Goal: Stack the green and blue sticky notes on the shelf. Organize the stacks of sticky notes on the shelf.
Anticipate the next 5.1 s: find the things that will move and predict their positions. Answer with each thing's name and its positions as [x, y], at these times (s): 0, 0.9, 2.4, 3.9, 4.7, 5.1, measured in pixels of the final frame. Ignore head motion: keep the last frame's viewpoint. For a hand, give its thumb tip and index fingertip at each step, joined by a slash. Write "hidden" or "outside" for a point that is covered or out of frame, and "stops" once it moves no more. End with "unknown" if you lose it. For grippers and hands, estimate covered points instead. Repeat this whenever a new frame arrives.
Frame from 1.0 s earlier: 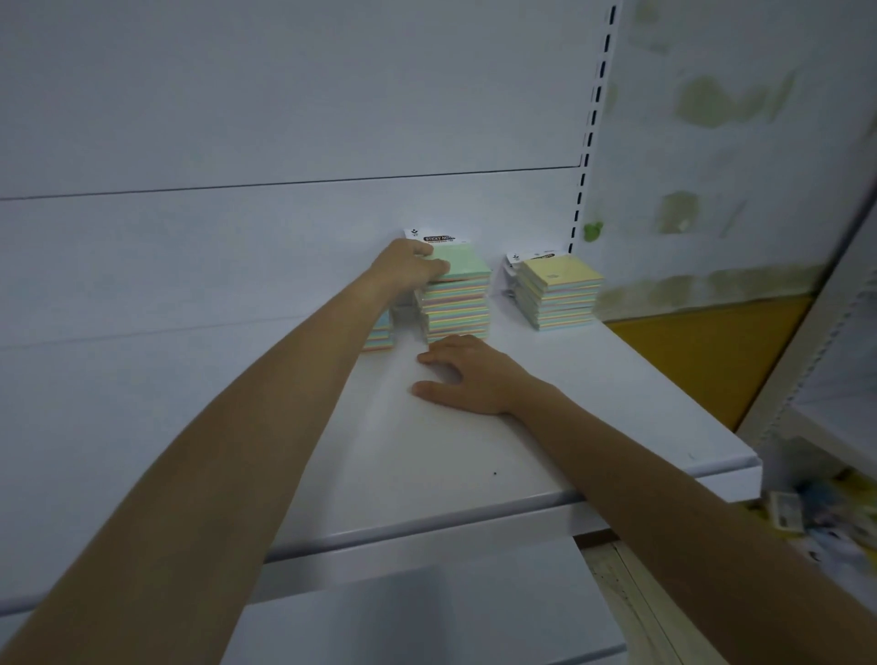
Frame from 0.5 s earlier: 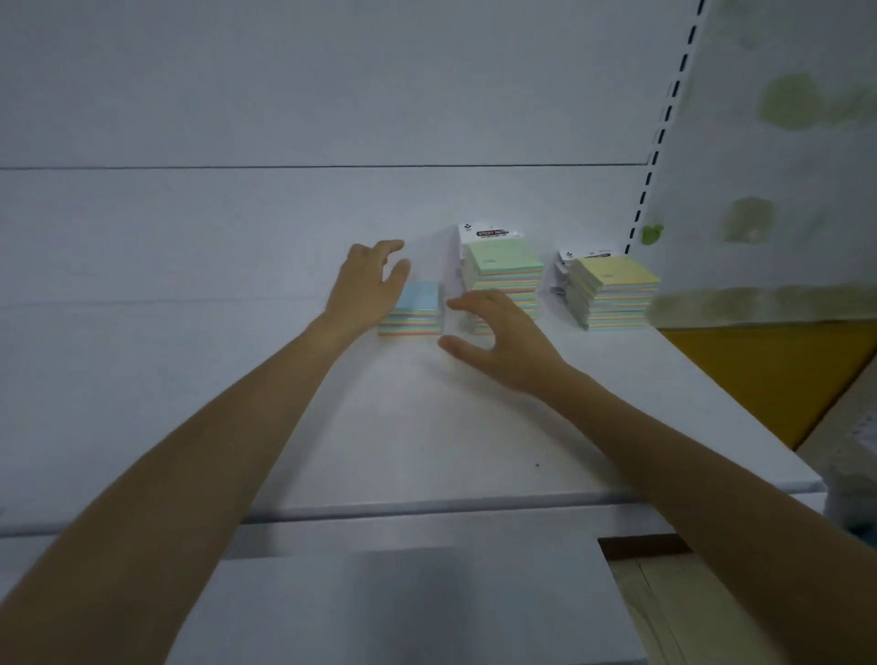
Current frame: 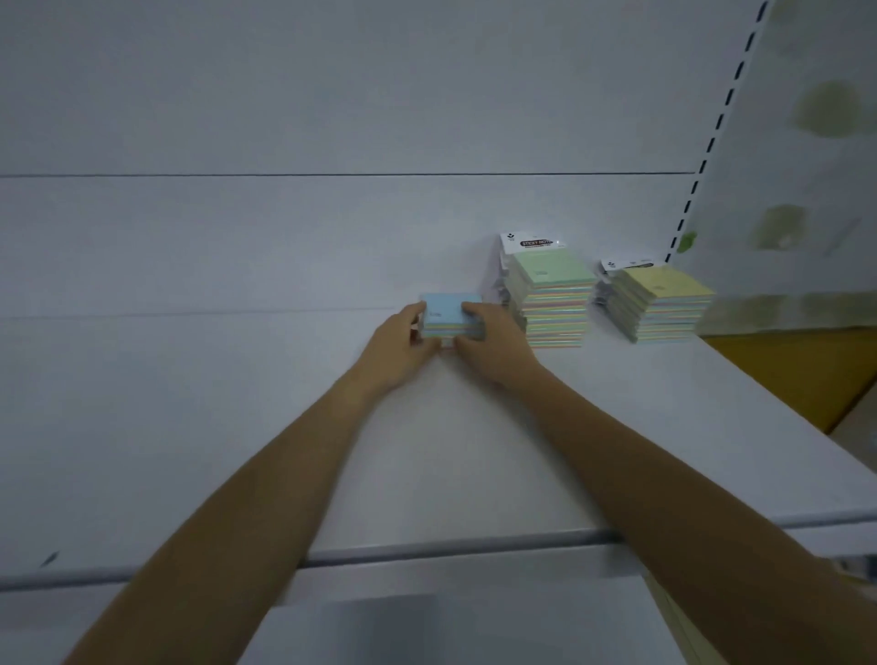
left hand: [438, 341]/[425, 305] [439, 347]/[424, 310] [538, 293]/[537, 274] [551, 294]/[531, 266] [547, 314]/[507, 280] [527, 310]/[525, 295]
right hand: [457, 340]/[465, 306] [472, 343]/[475, 297] [583, 296]/[581, 264] [587, 299]/[599, 257] [562, 333]/[583, 290] [588, 321]/[574, 302]

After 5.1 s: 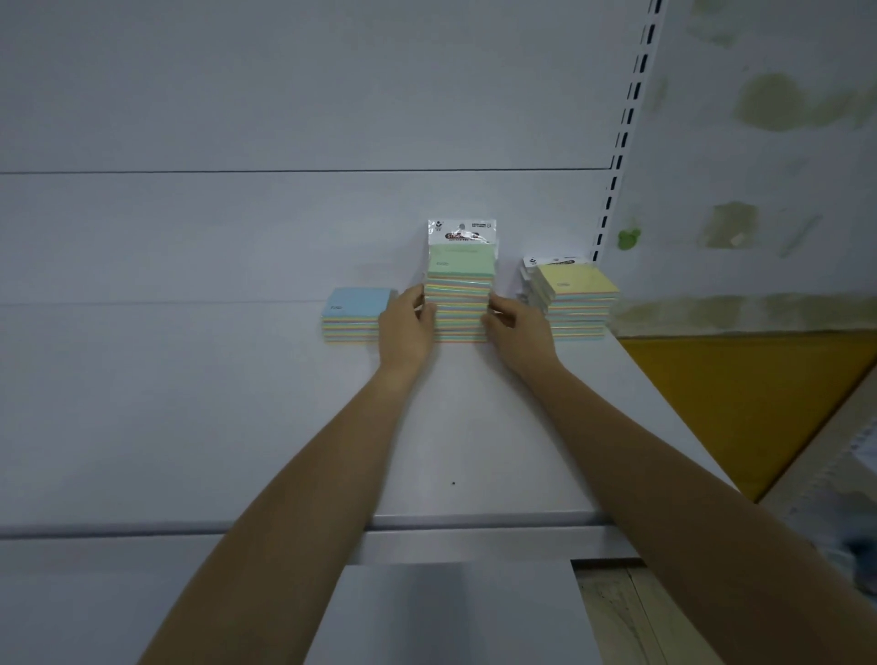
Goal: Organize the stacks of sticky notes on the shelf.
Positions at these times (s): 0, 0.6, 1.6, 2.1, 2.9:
left hand: [427, 304]/[431, 290] [438, 333]/[414, 270] [564, 303]/[557, 272] [559, 309]/[542, 264] [567, 285]/[572, 228]
right hand: [490, 316]/[481, 297] [482, 330]/[486, 291] [602, 310]/[613, 274] [596, 308]/[612, 271] [608, 305]/[630, 255]

